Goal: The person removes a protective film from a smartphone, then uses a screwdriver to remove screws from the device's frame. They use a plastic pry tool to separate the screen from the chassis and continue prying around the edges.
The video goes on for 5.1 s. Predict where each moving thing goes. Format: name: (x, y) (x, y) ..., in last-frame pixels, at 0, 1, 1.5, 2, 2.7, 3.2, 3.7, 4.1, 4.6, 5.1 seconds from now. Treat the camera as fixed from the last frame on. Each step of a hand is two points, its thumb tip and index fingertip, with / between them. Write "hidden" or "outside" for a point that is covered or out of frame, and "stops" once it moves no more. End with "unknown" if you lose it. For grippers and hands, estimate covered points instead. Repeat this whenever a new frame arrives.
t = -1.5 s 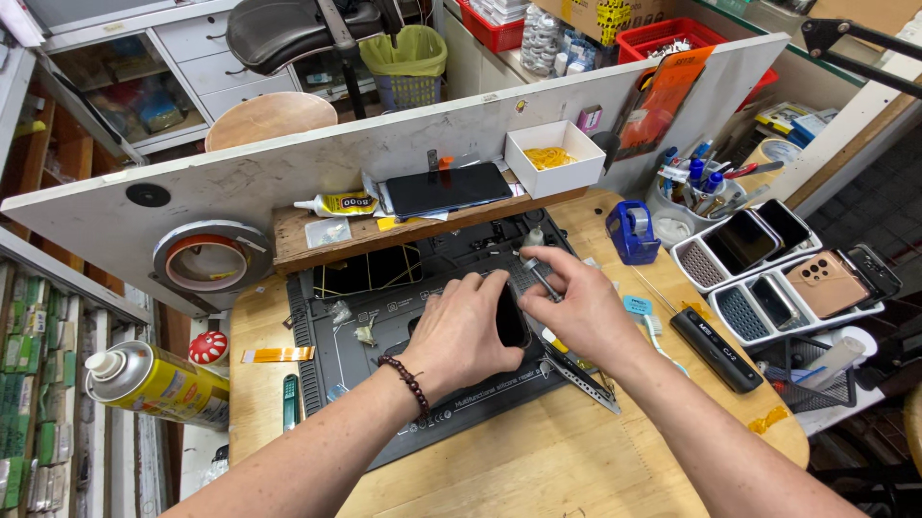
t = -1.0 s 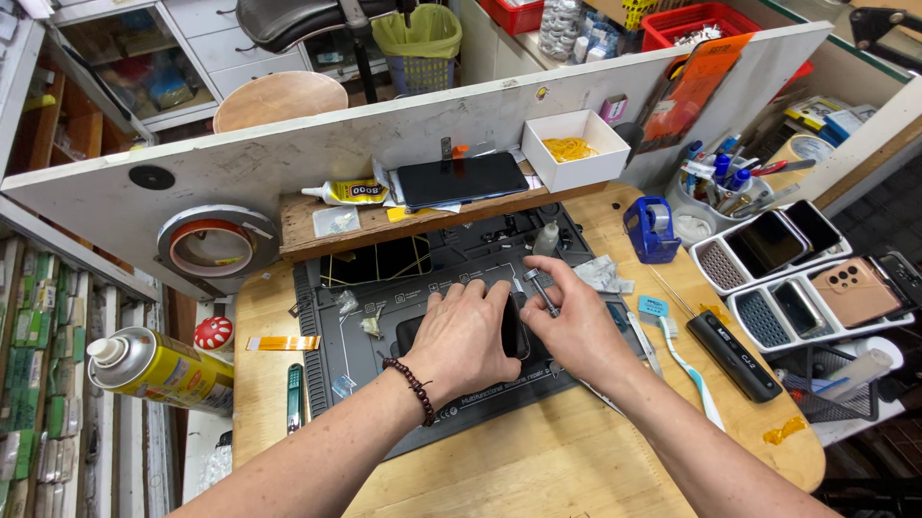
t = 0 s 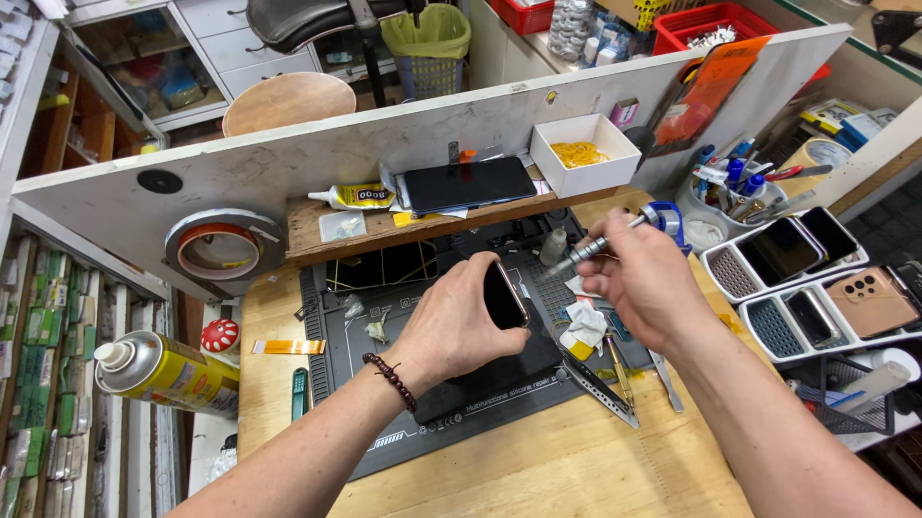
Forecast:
silver precision screwdriver: (596, 246) (566, 243) (570, 241) (579, 242) (574, 239) (574, 238) (581, 241) stops
left hand: (521, 332)/(492, 264) (510, 334)/(482, 261) (518, 331)/(494, 269) (523, 334)/(502, 280) (521, 336)/(498, 270) (520, 334)/(498, 270) (522, 338)/(502, 278) (522, 337)/(502, 276) (526, 338)/(503, 267) (522, 337)/(504, 283)
right hand: (615, 213)/(592, 232) (558, 240)/(593, 184) (561, 239)/(589, 180) (566, 232)/(596, 184) (566, 237)/(586, 182) (562, 235)/(586, 183) (572, 220)/(586, 191) (564, 232)/(591, 191) (565, 232)/(580, 191) (569, 236)/(591, 189)

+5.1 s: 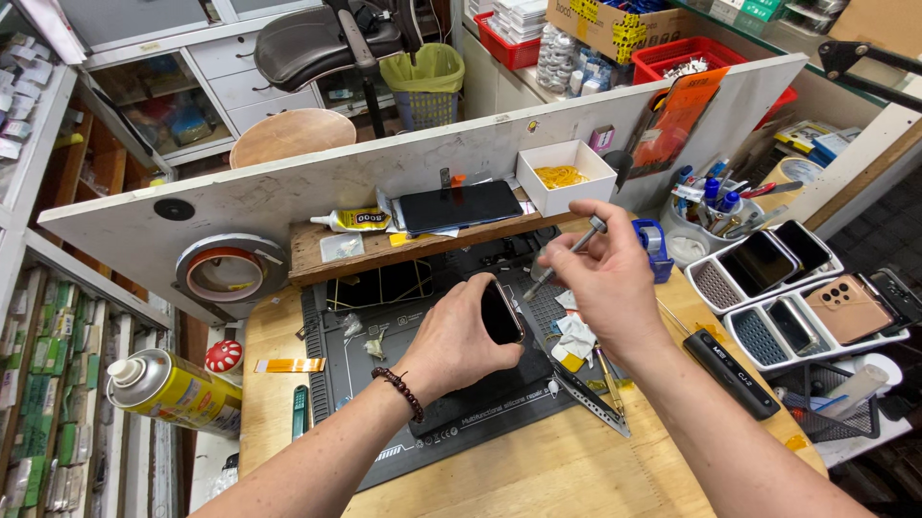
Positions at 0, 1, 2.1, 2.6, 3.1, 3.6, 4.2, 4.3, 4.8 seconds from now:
black smartphone: (493, 318) (503, 324) (477, 354) (472, 356) (453, 358) (482, 336) (497, 324) stops
silver precision screwdriver: (565, 258) (562, 295) (549, 317) (548, 309) (501, 275) (578, 270) (578, 261) (568, 258) (567, 257)
left hand: (513, 349)/(495, 298) (522, 351)/(501, 285) (508, 383)/(495, 322) (502, 384)/(478, 314) (488, 385)/(458, 340) (503, 366)/(481, 291) (521, 358)/(497, 287) stops
right hand: (553, 251)/(572, 207) (533, 316)/(533, 274) (519, 333)/(523, 297) (526, 322)/(527, 302) (496, 286)/(491, 266) (575, 250)/(558, 280) (570, 262)/(614, 207) (557, 259)/(599, 205) (556, 257)/(596, 204)

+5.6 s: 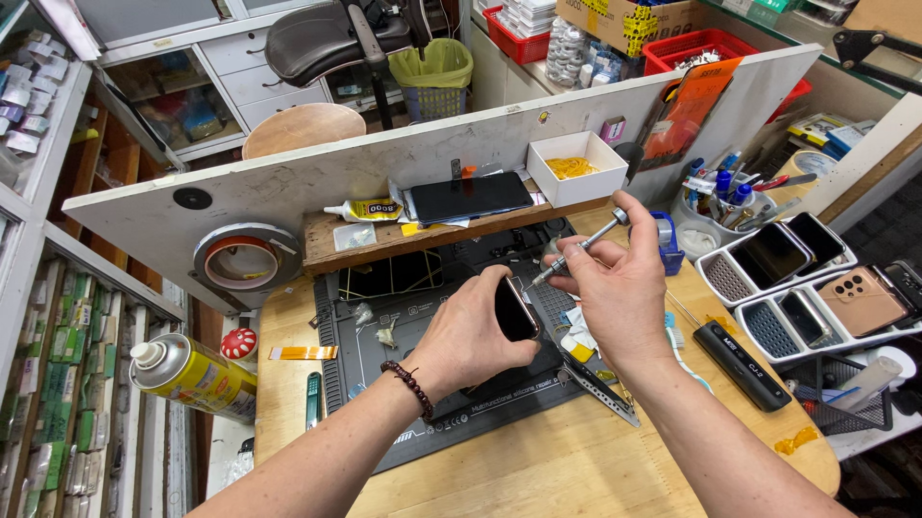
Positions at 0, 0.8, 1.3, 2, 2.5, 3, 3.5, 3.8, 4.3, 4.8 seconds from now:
black smartphone: (509, 315) (509, 315) (510, 316) (494, 336) (471, 345) (471, 358) stops
silver precision screwdriver: (579, 249) (577, 239) (578, 242) (562, 303) (541, 278) (510, 269) (524, 299) (467, 330) (363, 387) (369, 375)
left hand: (530, 348)/(508, 280) (531, 348)/(507, 275) (531, 348)/(507, 275) (521, 365)/(516, 294) (520, 370)/(499, 322) (530, 392)/(503, 330) (523, 342)/(513, 338) (468, 358)/(469, 353) (372, 415)/(370, 414) (375, 403)/(358, 395)
right hand: (571, 246)/(610, 198) (557, 247)/(599, 184) (570, 242)/(604, 185) (535, 319)/(538, 278) (525, 294)/(525, 265) (503, 275)/(499, 255) (512, 267)/(503, 279) (506, 254)/(497, 268) (511, 295)/(509, 293) (510, 279)/(508, 278)

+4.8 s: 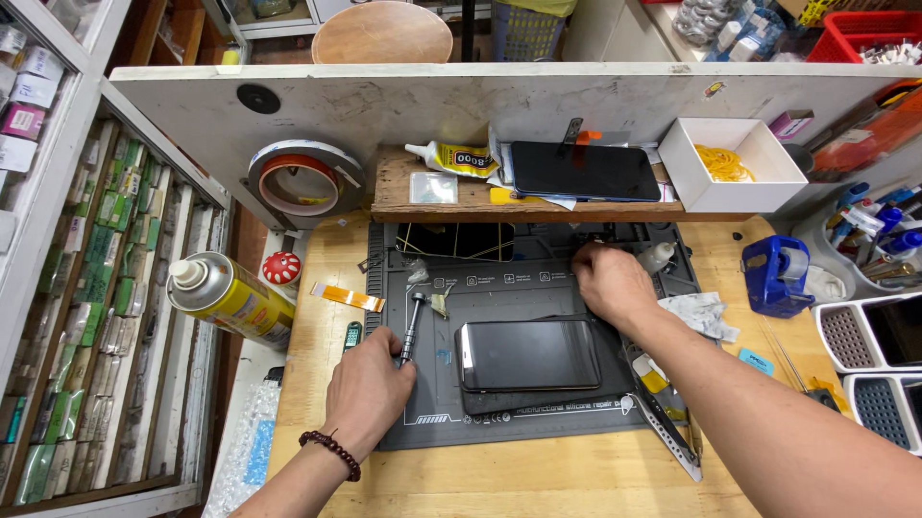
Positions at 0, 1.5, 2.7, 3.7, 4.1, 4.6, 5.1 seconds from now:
black smartphone: (529, 354) (541, 358) (542, 359) (552, 342) stops
yellow and silver pry tool: (651, 377) (651, 377) (658, 369) (625, 315) (621, 343) (617, 345) (612, 338)
left hand: (409, 365)/(392, 350) (544, 410)/(536, 325) (514, 400)/(486, 331) (524, 334)/(520, 312) (533, 328)/(522, 319) (535, 327)/(522, 321) (528, 300)/(523, 318)
right hand: (580, 265)/(577, 262) (669, 380)/(686, 362) (638, 370)/(660, 360) (618, 316)/(618, 300) (621, 344)/(617, 321) (619, 345)/(612, 323) (611, 335)/(606, 319)

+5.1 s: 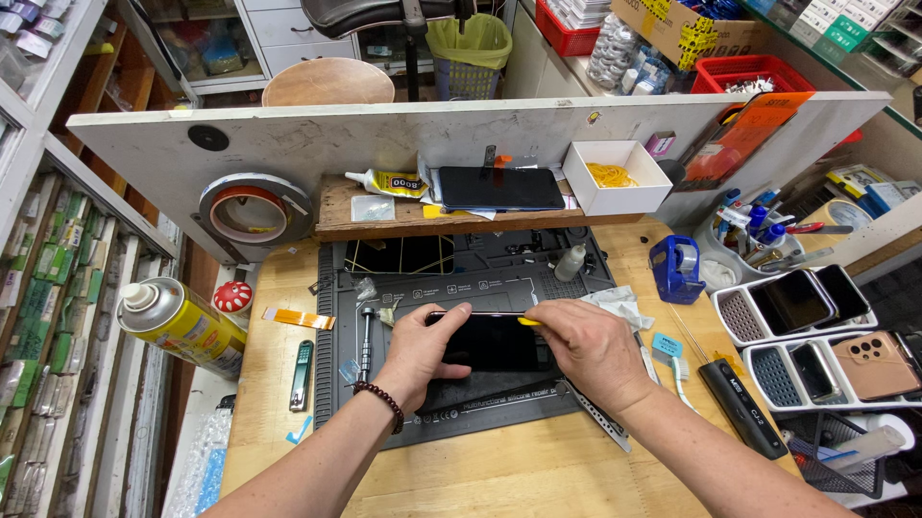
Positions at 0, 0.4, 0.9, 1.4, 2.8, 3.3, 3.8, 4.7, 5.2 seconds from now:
yellow and silver pry tool: (529, 321) (515, 317) (543, 287) (549, 297) (518, 304) (574, 283) (576, 307) (591, 308) (560, 303)
right hand: (540, 328)/(534, 313) (523, 322)/(520, 308) (544, 299)/(539, 284) (551, 306)/(548, 293) (528, 313)/(520, 301) (574, 290)/(566, 283) (580, 315)/(573, 312) (585, 306)/(587, 288) (559, 313)/(556, 297)

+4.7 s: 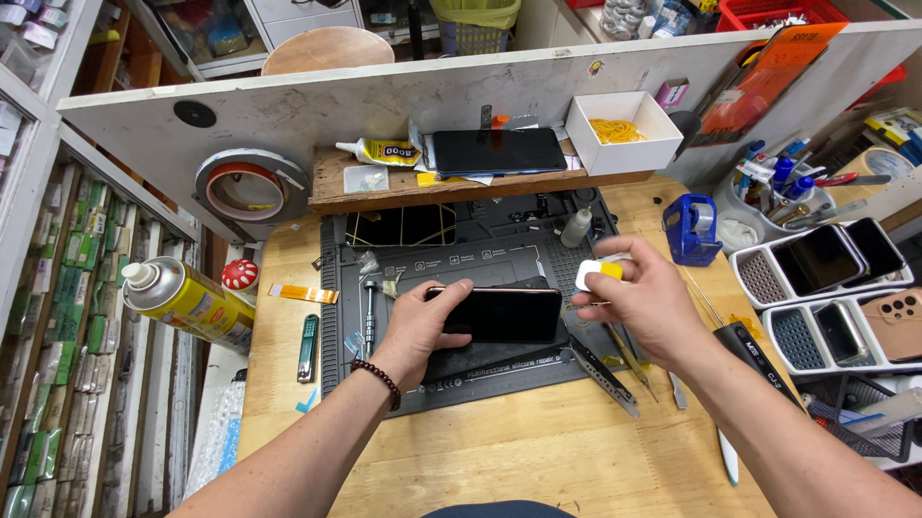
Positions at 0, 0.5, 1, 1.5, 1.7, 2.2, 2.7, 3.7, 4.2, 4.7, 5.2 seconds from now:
yellow and silver pry tool: (598, 273) (565, 270) (554, 269) (549, 272) (542, 275) (534, 277) (532, 280) (516, 282) (523, 281) (525, 277) (525, 271)
left hand: (467, 282)/(467, 300) (469, 277)/(469, 289) (470, 275)/(470, 288) (482, 293)/(461, 281) (484, 330)/(461, 278) (483, 359)/(452, 292) (482, 360)/(460, 308) (473, 368)/(463, 291) (466, 370)/(464, 290) (471, 370)/(462, 310) (481, 363)/(473, 307)
right hand: (591, 271)/(594, 253) (564, 279)/(561, 263) (558, 279)/(551, 263) (552, 279)/(544, 265) (544, 282)/(538, 270) (538, 282)/(530, 272) (536, 286)/(528, 274) (519, 288)/(515, 278) (534, 285)/(529, 277) (534, 288)/(525, 271) (531, 281)/(529, 273)

